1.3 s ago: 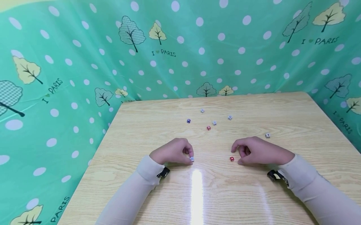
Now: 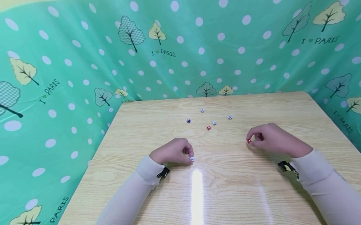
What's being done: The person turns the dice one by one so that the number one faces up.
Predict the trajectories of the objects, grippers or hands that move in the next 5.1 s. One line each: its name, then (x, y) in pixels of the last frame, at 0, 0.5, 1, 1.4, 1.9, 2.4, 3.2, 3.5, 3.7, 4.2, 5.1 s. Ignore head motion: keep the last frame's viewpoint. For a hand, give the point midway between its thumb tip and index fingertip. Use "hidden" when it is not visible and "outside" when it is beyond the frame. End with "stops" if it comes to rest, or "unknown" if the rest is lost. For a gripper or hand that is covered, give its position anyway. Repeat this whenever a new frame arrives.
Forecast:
red die: (249, 141) (271, 130) (273, 133) (271, 134) stops
white die: (214, 123) (214, 123) (214, 123) (214, 123) (214, 123) (214, 123) (214, 123) (214, 123) (214, 123) (214, 123) (219, 134)
right hand: (249, 144) (270, 134) (272, 136) (270, 138) (268, 139) (267, 138) (236, 131) (225, 131) (221, 129) (213, 124) (219, 136)

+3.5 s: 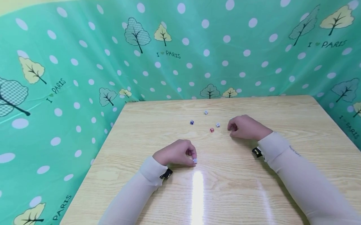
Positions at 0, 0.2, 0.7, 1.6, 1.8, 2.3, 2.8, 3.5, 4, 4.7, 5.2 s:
white die: (218, 125) (218, 125) (218, 125) (223, 136) (226, 142) (232, 160) (235, 168) stops
right hand: (229, 133) (225, 131) (217, 126) (223, 138) (225, 144) (232, 163) (235, 172) stops

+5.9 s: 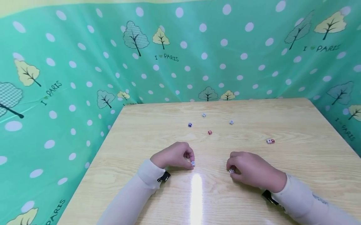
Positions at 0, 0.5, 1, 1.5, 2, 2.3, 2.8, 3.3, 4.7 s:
white die: (231, 171) (231, 171) (229, 170) (229, 170) (230, 170) (230, 170) (230, 170) (230, 170) (238, 158)
right hand: (230, 174) (229, 175) (228, 174) (228, 173) (229, 173) (230, 172) (230, 172) (230, 173) (237, 161)

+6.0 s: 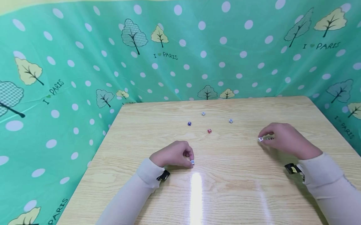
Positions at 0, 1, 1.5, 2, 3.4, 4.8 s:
white die: (261, 139) (278, 135) (277, 137) stops
right hand: (260, 141) (278, 137) (277, 140) (276, 141) (273, 140) (233, 140)

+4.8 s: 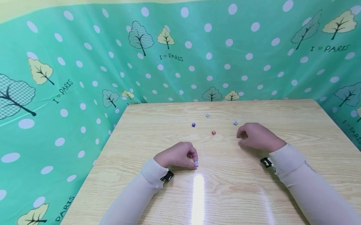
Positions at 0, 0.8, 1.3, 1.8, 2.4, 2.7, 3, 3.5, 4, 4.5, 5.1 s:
red die: (214, 133) (214, 133) (213, 133) (215, 137) (222, 151) (223, 157) (226, 164) (229, 168) stops
right hand: (238, 142) (219, 136) (214, 135) (214, 139) (222, 155) (223, 161) (226, 168) (229, 172) stops

